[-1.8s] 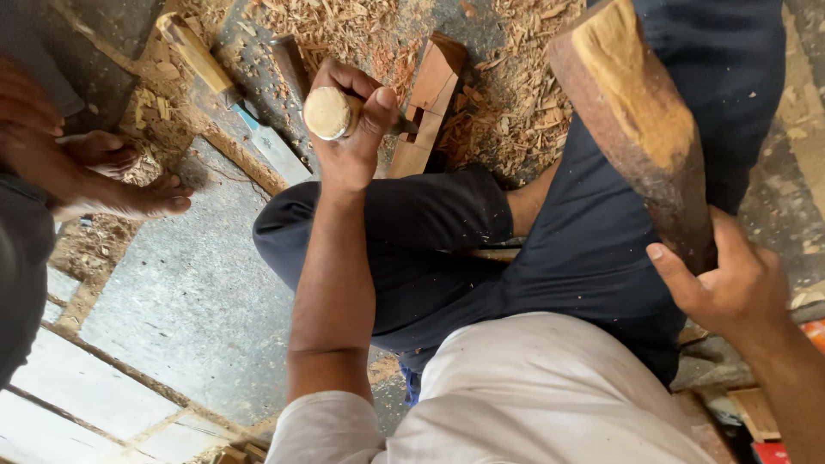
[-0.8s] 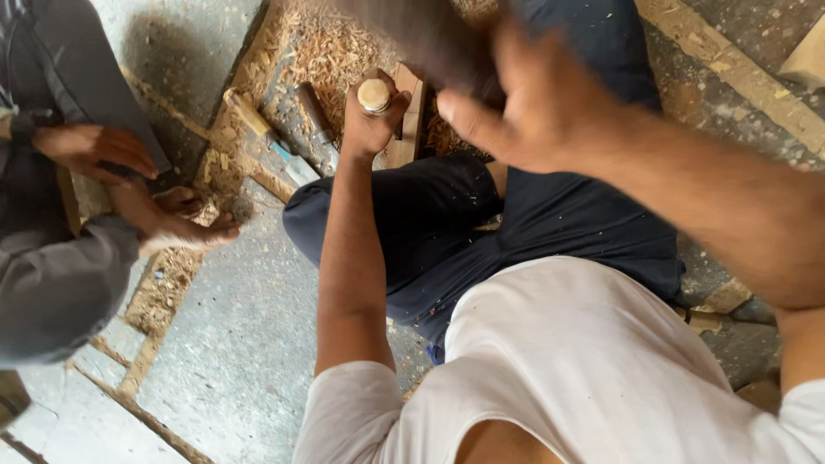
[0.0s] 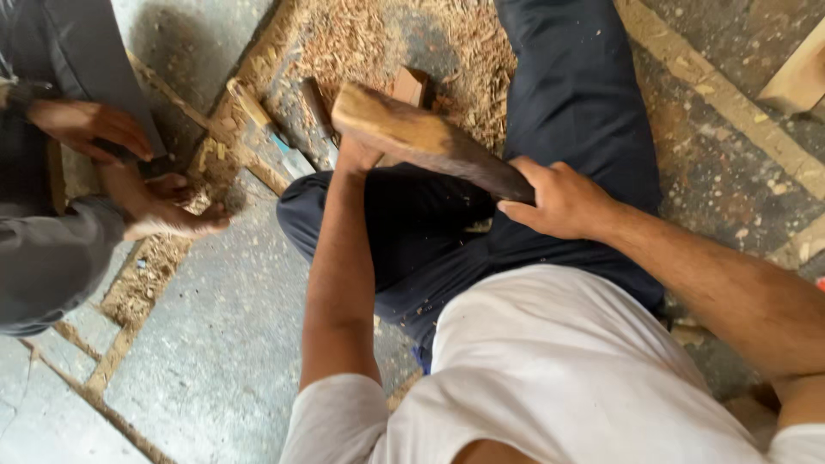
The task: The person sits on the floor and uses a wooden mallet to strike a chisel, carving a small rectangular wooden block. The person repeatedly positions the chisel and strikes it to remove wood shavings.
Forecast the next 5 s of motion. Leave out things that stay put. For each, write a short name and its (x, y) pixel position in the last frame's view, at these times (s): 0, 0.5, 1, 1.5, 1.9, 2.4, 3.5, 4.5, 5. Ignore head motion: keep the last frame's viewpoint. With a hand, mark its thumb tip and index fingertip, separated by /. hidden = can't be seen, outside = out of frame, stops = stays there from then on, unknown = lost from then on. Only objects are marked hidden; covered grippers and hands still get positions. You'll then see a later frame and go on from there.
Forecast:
wooden club mallet: (432, 142) (483, 150) (477, 144) (472, 156) (487, 167) stops
chisel with thick pale wooden handle and metal ring: (372, 113) (379, 72) (391, 156) (397, 170) (409, 253) (436, 102) (490, 82) (496, 86) (496, 89)
rectangular wooden block with mortise slot: (409, 93) (409, 93) (409, 93) (409, 93) (409, 93) (409, 93) (389, 85) (394, 105) (411, 111)
left hand: (391, 114)/(386, 89) (392, 54)/(390, 49) (399, 156)/(389, 169) (417, 170)/(406, 144) (376, 280)/(382, 230) (356, 293)/(359, 289) (358, 263)/(360, 257) (362, 282)/(361, 274) (371, 289)/(370, 280)
right hand: (504, 206)/(513, 167) (492, 207)/(495, 212) (487, 202)/(490, 209) (482, 215)/(498, 169) (437, 249)/(413, 218) (445, 132)/(440, 127) (486, 97)/(486, 102) (491, 105)/(491, 105) (492, 106)/(491, 105)

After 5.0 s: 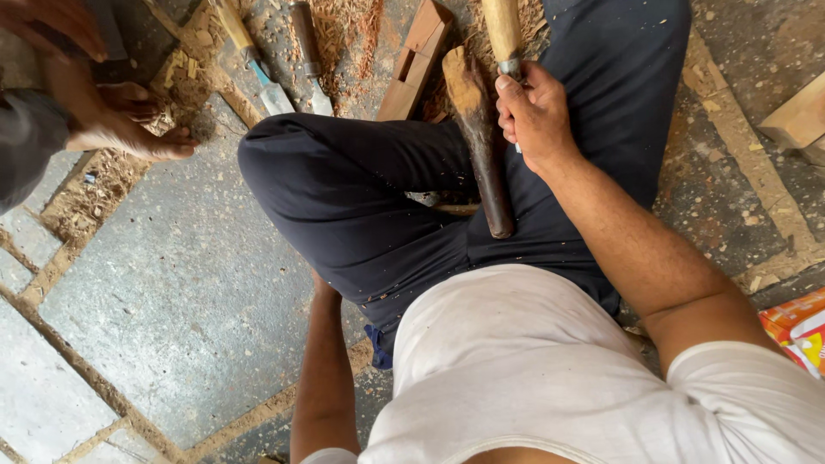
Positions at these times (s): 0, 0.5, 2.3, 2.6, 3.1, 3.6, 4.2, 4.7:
wooden club mallet: (480, 139) (480, 139) hidden (493, 20) outside (692, 75) (688, 64) (675, 56)
chisel with thick pale wooden handle and metal ring: (508, 62) (472, 70) (473, 13) (456, 29) (481, 6) (472, 24) outside outside
left hand: (340, 248)/(341, 239) (252, 156)/(218, 141) (494, 25)/(492, 1) (483, 30)/outside (494, 29)/(491, 8) outside outside outside
right hand: (499, 80)/(499, 78) (461, 101)/(471, 84) outside (558, 131)/(570, 99) (573, 107)/(575, 72) (667, 194)/(686, 187) (666, 181)/(678, 172) (634, 156)/(647, 146)

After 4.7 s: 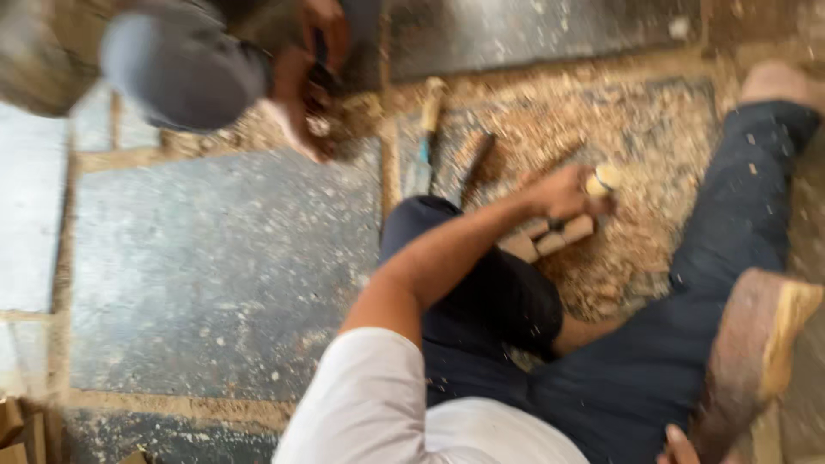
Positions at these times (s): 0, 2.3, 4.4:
wooden club mallet: (745, 367) hidden outside
chisel with thick pale wooden handle and metal ring: (596, 186) (633, 225) (653, 214)
left hand: (616, 208)/(617, 197) (640, 244)/(652, 229) (653, 230)/(667, 214)
right hand: (669, 418)/(682, 416) outside (823, 301)/outside

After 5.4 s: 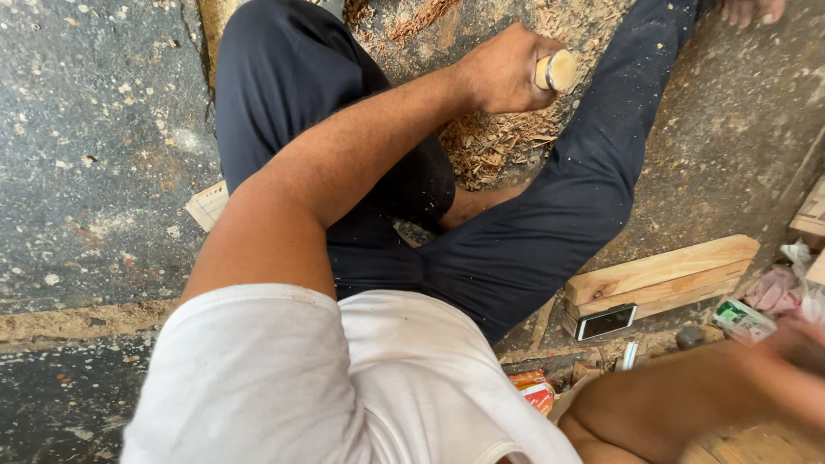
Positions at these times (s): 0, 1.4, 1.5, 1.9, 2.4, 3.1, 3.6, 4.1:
wooden club mallet: hidden (592, 223) (600, 226) (637, 288) (651, 242) (678, 147) (577, 177) (560, 217)
chisel with thick pale wooden handle and metal ring: (549, 72) (530, 35) (531, 41) (524, 45) (581, 59) (531, 88) (505, 81) (522, 25)
left hand: (550, 93)/(554, 75) (529, 54)/(517, 43) (533, 52)/(528, 20) (541, 74)/(541, 44) (573, 80)/(580, 60) (531, 112)/(536, 97) (533, 92)/(528, 80) (525, 55)/(514, 40)

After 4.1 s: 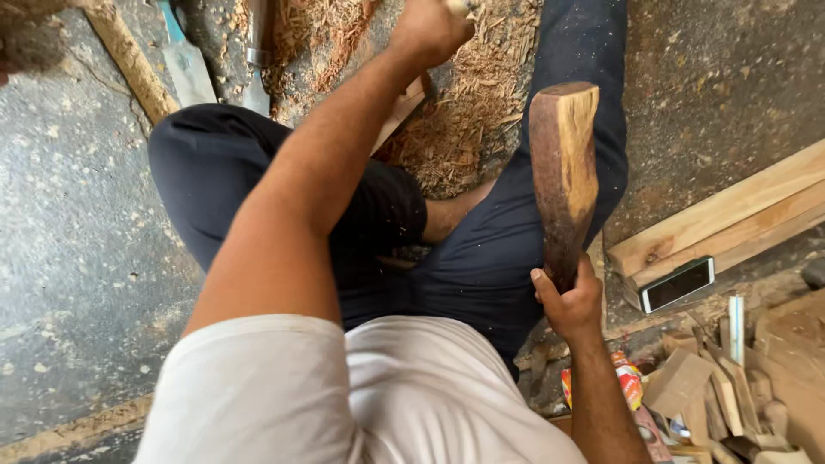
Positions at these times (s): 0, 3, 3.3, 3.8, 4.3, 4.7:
wooden club mallet: (565, 187) (627, 161) (624, 154) (670, 143) (653, 114) (632, 79)
chisel with thick pale wooden handle and metal ring: (455, 8) hidden (450, 39) outside (470, 19) (434, 81)
right hand: (538, 273)/(556, 256) (576, 248)/(583, 240) (579, 239)/(581, 237) (604, 231)/(610, 226) (755, 218)/(766, 187) (578, 214)/(586, 173)

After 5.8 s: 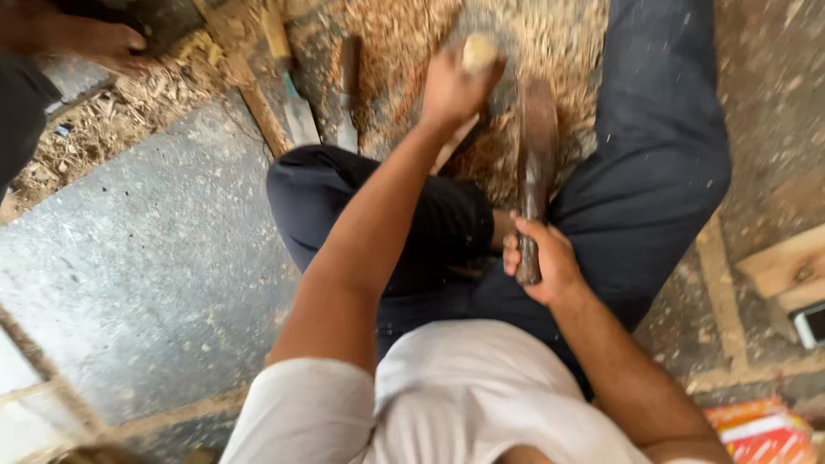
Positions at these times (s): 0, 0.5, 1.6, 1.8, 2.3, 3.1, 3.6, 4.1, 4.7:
wooden club mallet: (536, 168) (509, 169) (608, 126) stops
chisel with thick pale wooden handle and metal ring: (477, 55) hidden (520, 124) (516, 121) (535, 113) (529, 109) (525, 115) (493, 149) (481, 37)
rectangular wooden block with mortise slot: (455, 142) (455, 142) (455, 142) (443, 132) (409, 107) (449, 144) (429, 118) (444, 140) (444, 140)
left hand: (505, 56)/(486, 49) (505, 31)/(481, 22) (324, 279)/(288, 261) (339, 285)/(309, 262) (319, 275)/(312, 265) (352, 242)/(342, 223) (352, 216)/(339, 193) (267, 157)/(256, 147) (502, 65)/(499, 30)
right hand: (521, 223)/(514, 217) (499, 219)/(491, 214) (499, 165)/(505, 147) (499, 160)/(505, 142) (513, 150)/(520, 134) (510, 142)/(519, 130) (502, 148)/(511, 129) (490, 180)/(498, 158) (683, 191)/(721, 179)

